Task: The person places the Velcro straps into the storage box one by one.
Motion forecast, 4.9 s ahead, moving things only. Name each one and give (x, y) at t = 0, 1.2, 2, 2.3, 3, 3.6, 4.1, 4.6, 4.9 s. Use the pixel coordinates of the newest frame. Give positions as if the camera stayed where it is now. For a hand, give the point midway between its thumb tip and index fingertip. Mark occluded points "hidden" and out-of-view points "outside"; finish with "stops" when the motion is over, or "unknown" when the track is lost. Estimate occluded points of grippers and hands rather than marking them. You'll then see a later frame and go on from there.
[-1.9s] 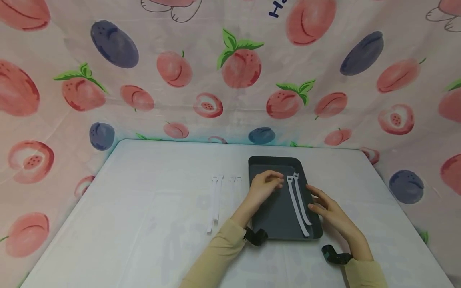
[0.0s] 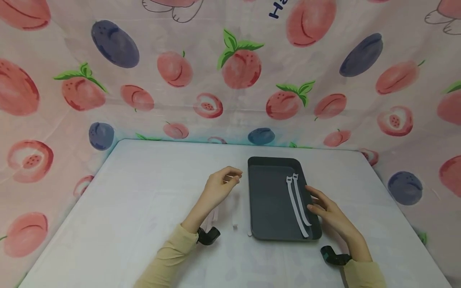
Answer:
left hand: (242, 175) (213, 169) (215, 175) stops

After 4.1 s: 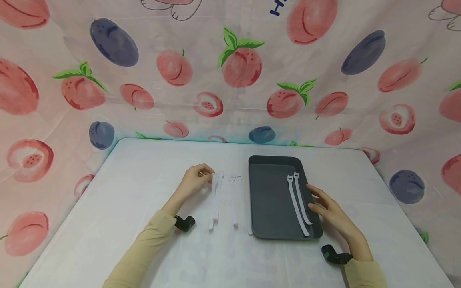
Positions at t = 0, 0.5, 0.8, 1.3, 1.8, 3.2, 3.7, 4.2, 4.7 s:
white Velcro strap: (213, 202) (213, 203) (213, 203) (212, 204) (212, 204) (210, 204) (208, 202) (205, 202) (200, 202)
left hand: (214, 174) (214, 176) (213, 176) (212, 175) (209, 176) (202, 175) (199, 173) (195, 171) (191, 167)

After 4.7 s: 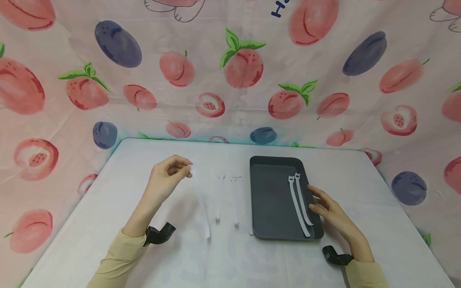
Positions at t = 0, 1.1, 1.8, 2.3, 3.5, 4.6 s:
white Velcro strap: (202, 202) (233, 188) (268, 183) (283, 188) (285, 192) (287, 204)
left hand: (193, 166) (229, 150) (267, 145) (285, 148) (285, 160) (283, 175)

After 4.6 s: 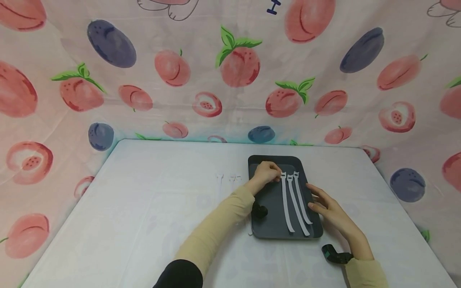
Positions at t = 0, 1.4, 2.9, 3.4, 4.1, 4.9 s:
left hand: (281, 174) (280, 175) (277, 170) (269, 175) (241, 168) (220, 165)

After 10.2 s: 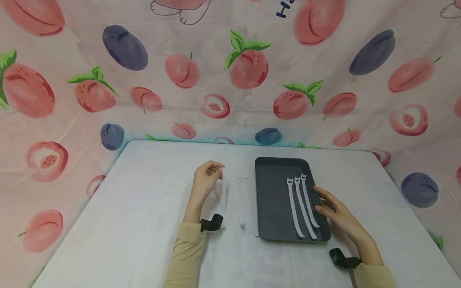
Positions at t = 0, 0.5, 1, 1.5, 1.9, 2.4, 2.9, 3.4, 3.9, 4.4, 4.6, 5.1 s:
white Velcro strap: (225, 198) (225, 197) (225, 196) (226, 196) (230, 196) (239, 201) (259, 208) (273, 205) (277, 198) (278, 192) (278, 191) (281, 188)
left hand: (224, 168) (225, 168) (225, 165) (225, 164) (228, 161) (241, 165) (261, 172) (275, 170) (280, 164) (282, 162) stops

